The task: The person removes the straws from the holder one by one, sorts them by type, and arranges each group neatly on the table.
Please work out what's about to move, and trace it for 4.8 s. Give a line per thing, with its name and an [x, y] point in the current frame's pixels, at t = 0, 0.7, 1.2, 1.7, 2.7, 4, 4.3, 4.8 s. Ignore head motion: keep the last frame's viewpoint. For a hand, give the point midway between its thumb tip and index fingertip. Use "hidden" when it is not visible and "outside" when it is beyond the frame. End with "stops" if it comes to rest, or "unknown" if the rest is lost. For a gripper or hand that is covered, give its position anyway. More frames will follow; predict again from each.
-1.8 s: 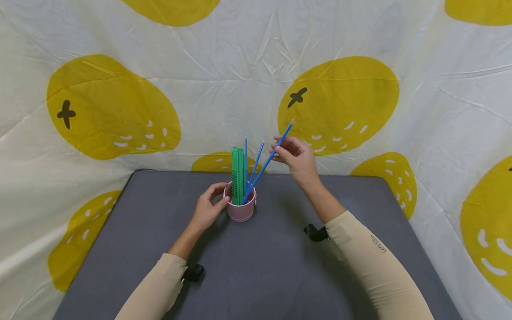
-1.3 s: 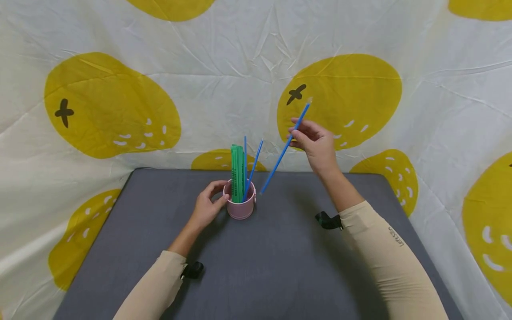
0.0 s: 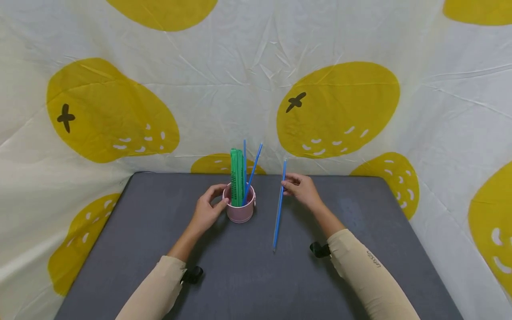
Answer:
blue wrapped straw: [280, 204] [271, 223] [271, 229] [269, 231] stops
right hand: [287, 179] [277, 198] [275, 205] [273, 208] [271, 192] [258, 165] [259, 164] [264, 157]

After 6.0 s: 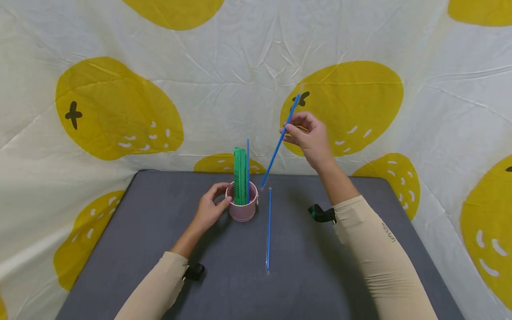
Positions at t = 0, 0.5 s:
blue wrapped straw: [281, 140] [290, 155]
right hand: [293, 124] [302, 138]

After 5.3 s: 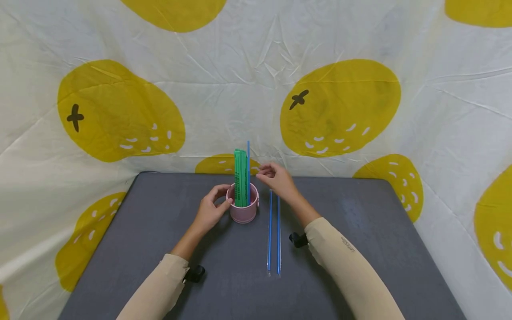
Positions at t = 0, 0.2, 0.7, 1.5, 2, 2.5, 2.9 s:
blue wrapped straw: [249, 173] [249, 173] [249, 174] [249, 172] [254, 166] [263, 150] [271, 146]
right hand: [263, 172] [258, 168] [253, 162] [254, 161] [259, 153] [268, 134] [277, 127]

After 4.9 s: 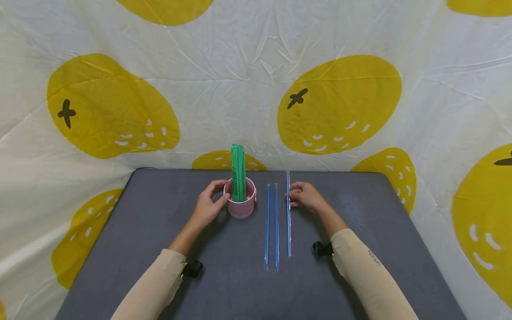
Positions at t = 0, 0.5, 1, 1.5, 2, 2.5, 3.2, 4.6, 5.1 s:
blue wrapped straw: [289, 214] [285, 224] stops
right hand: [294, 192] [291, 201] [290, 203] [290, 204] [289, 204] [291, 202] [274, 176] [248, 166] [252, 161]

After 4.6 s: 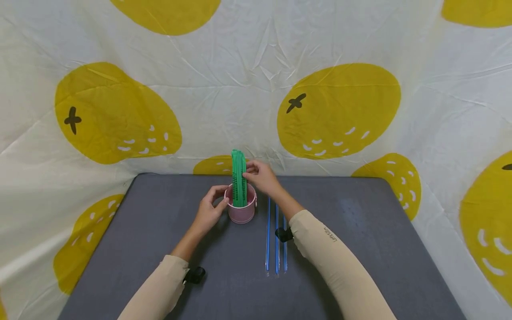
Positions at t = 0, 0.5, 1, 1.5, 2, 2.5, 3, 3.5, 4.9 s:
green wrapped straw: [244, 180] [247, 177] [252, 168] [257, 155] [271, 144] [291, 159] [299, 189] [298, 214] [293, 230]
right hand: [248, 171] [251, 166] [256, 154] [264, 139] [280, 127] [299, 142] [305, 170] [303, 195] [299, 210]

